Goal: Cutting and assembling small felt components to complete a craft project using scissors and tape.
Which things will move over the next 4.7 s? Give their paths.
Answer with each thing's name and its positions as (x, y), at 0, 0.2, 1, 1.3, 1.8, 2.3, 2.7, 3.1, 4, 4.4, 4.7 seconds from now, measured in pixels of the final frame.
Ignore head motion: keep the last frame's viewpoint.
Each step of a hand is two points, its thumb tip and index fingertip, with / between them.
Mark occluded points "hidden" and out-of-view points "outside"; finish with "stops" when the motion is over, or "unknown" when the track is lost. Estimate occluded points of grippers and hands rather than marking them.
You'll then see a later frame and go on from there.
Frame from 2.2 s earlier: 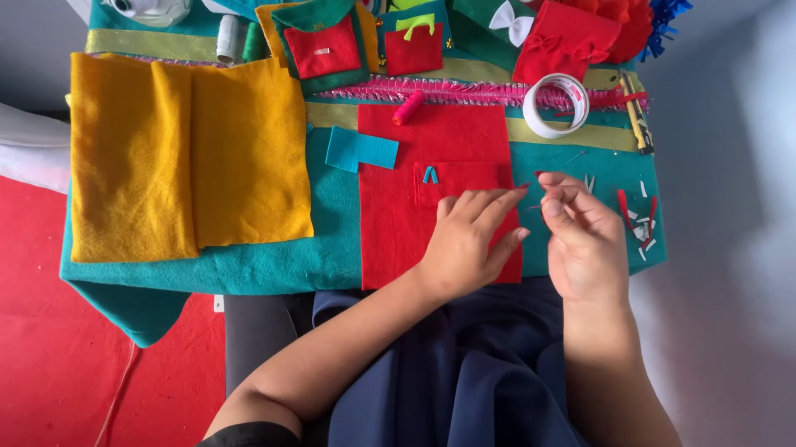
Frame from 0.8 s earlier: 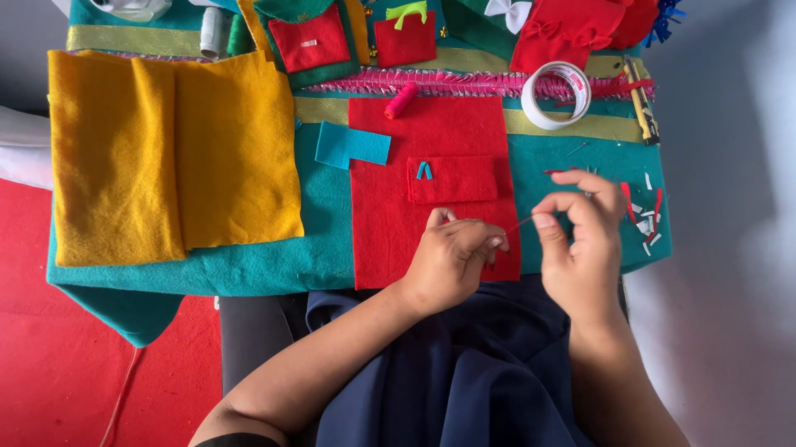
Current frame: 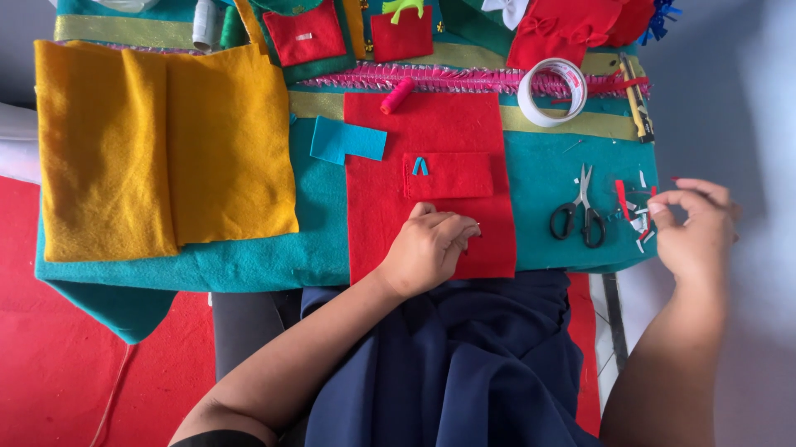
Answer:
black-handled scissors: (581, 206) (581, 206) (581, 206) (581, 206) (581, 206) (581, 206) (581, 206) (575, 210) (617, 203) (498, 245) hidden
notched turquoise felt piece: (346, 140) (346, 140) (346, 140) (346, 140) (346, 140) (346, 140) (346, 140) (344, 145) (381, 209) (445, 246) (453, 216)
sewing needle with thread: hidden hidden hidden hidden (472, 236) (475, 217) (519, 189) stops
left hand: (468, 230)/(474, 231) (475, 234)/(473, 232) (476, 241)/(469, 240) (475, 241)/(470, 238) (476, 240)/(469, 240) (477, 238)/(460, 249) (351, 160)/(324, 115) (323, 158)/(342, 128) (391, 227)/(387, 197) (448, 267)/(460, 228) (444, 238)/(452, 202)
right hand: (656, 208)/(653, 205) (685, 212)/(679, 204) (485, 229)/(472, 236) (487, 229)/(475, 237) (497, 229)/(487, 231) (509, 215)/(488, 215) (550, 200)/(554, 201) (557, 228)/(583, 223) (587, 224)/(610, 219) (479, 277)/(503, 237) (478, 257)/(512, 224)

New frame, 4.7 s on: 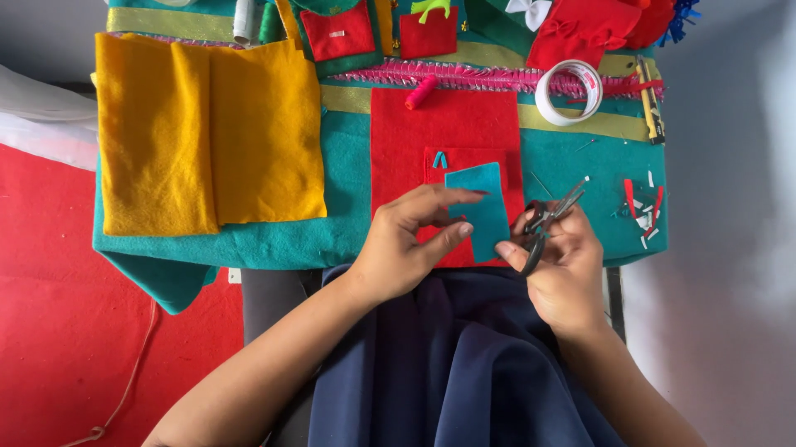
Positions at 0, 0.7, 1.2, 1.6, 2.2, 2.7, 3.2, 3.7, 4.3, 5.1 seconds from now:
black-handled scissors: (544, 223) (504, 286) (501, 284) (506, 281) (511, 288) (509, 283) (509, 286) (508, 287) (504, 284) (500, 291)
notched turquoise felt piece: (479, 207) (487, 178) (476, 174) (495, 195) (500, 201) (497, 201) (498, 202) (497, 198) (494, 198) (482, 199)
left hand: (469, 227)/(479, 195) (477, 224)/(480, 188) (467, 217)/(468, 184) (483, 226)/(488, 202) (488, 227)/(497, 206) (485, 228)/(493, 208) (485, 229)/(492, 207) (483, 228)/(492, 205) (482, 228)/(490, 205) (467, 209)/(475, 189)
right hand: (496, 246)/(530, 217) (493, 325)/(491, 306) (490, 330)/(488, 308) (490, 322)/(490, 304) (493, 326)/(500, 303) (490, 320)/(496, 299) (488, 323)/(495, 301) (486, 325)/(491, 297) (486, 321)/(488, 295) (482, 334)/(494, 304)

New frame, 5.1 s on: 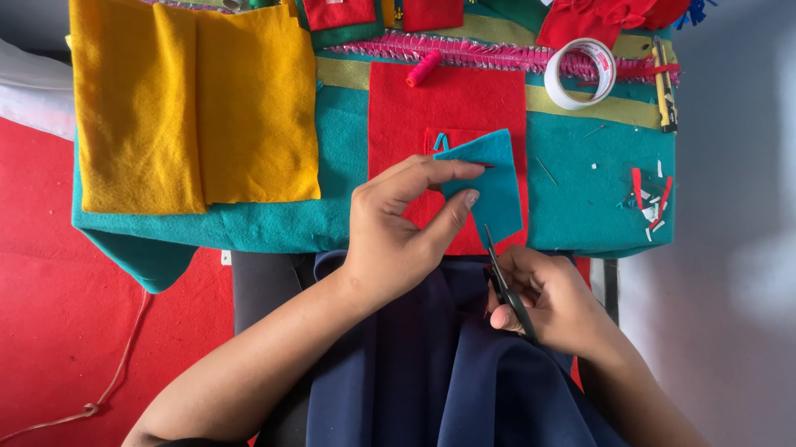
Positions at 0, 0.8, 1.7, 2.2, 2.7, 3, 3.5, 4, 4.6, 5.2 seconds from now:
black-handled scissors: (502, 281) (506, 278) (509, 275) (505, 284) (513, 286) (510, 286) (516, 286) (517, 289) (515, 282) (512, 282)
notched turquoise felt piece: (488, 180) (486, 176) (485, 174) (483, 174) (484, 178) (486, 182) (478, 182) (497, 198) stops
left hand: (469, 192)/(480, 170) (468, 188)/(475, 164) (465, 190)/(469, 164) (463, 187)/(463, 161) (468, 190)/(468, 171) (467, 192)/(471, 178) (457, 187)/(466, 183) (481, 208)/(482, 199) (474, 205)/(485, 194) (471, 208)/(483, 195)
right hand: (480, 324)/(493, 293) (483, 329)/(496, 298) (487, 322)/(506, 297) (484, 334)/(502, 303) (514, 328)/(512, 309) (512, 330)/(512, 310) (521, 328)/(517, 313) (525, 330)/(519, 312) (519, 324)/(506, 307) (516, 327)/(508, 308)

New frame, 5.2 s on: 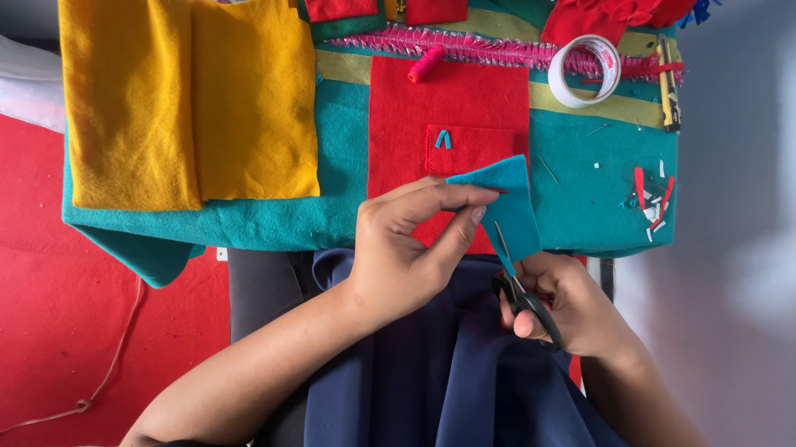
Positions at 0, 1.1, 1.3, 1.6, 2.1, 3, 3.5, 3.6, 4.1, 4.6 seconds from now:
black-handled scissors: (516, 283) (514, 283) (513, 282) (513, 282) (518, 293) (524, 308) (523, 312) (523, 314) (546, 274) (578, 210)
notched turquoise felt piece: (502, 204) (504, 205) (506, 208) (504, 205) (481, 173) (500, 251) (495, 272) (494, 274) (407, 135) (300, 14)
thin turquoise felt strip: hidden hidden hidden hidden hidden hidden hidden hidden (388, 196) (357, 151)
left hand: (479, 208)/(491, 196) (480, 211)/(493, 198) (481, 212)/(496, 202) (480, 209)/(494, 199) (467, 194)/(465, 170) (471, 282)/(510, 246) (460, 301)/(509, 265) (457, 306)/(508, 268) (392, 176)/(407, 123) (355, 153)/(340, 119)
right hand: (522, 329)/(511, 309) (510, 328)/(512, 307) (507, 326)/(506, 302) (507, 326)/(515, 306) (505, 336)/(527, 309) (521, 359)/(545, 325) (516, 366)/(553, 320) (518, 368)/(555, 322) (527, 309)/(549, 289) (548, 225)/(588, 237)

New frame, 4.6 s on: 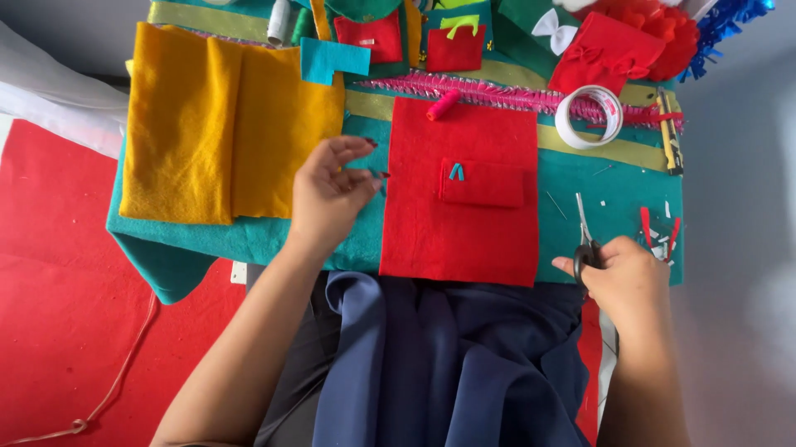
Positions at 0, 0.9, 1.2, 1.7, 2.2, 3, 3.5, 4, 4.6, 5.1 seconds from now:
thin turquoise felt strip: (378, 179) (473, 245) (492, 254) (500, 256) (491, 256) (491, 255) (490, 254) (488, 247) (525, 182) (509, 178)
left hand: (376, 181)/(365, 150) (472, 245)/(476, 247) (483, 251)/(473, 220) (479, 254)/(492, 260) (484, 251)/(485, 249) (485, 252)/(484, 254) (493, 243)/(492, 245) (483, 257)/(488, 246) (516, 259)/(522, 225) (519, 259)/(511, 208)
right hand: (557, 259)/(597, 272) (483, 253)/(486, 252) (508, 259)/(506, 257) (508, 261)/(501, 258) (496, 261)/(494, 260) (483, 254)/(491, 255) (510, 243)/(511, 240) (490, 245)/(492, 237) (529, 180)/(532, 176) (512, 174)/(513, 168)

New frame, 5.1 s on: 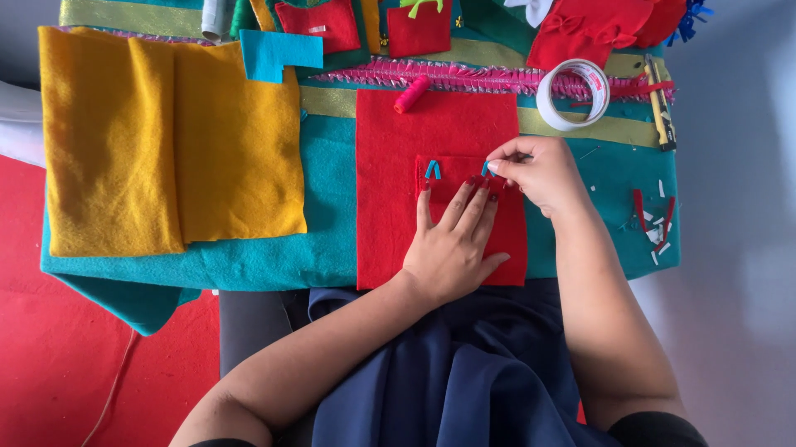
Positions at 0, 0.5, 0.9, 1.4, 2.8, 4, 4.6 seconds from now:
left hand: (505, 256)/(493, 202) (501, 257)/(496, 193) (502, 256)/(493, 202) (502, 256)/(494, 195) (471, 247)/(485, 195) (477, 253)/(494, 188) (478, 256)/(487, 202)
right hand: (491, 165)/(491, 158) (491, 168)/(492, 159) (491, 169)/(492, 160) (497, 167)/(494, 161) (490, 171)/(489, 160) (495, 162)/(492, 147) (508, 195)/(499, 172)

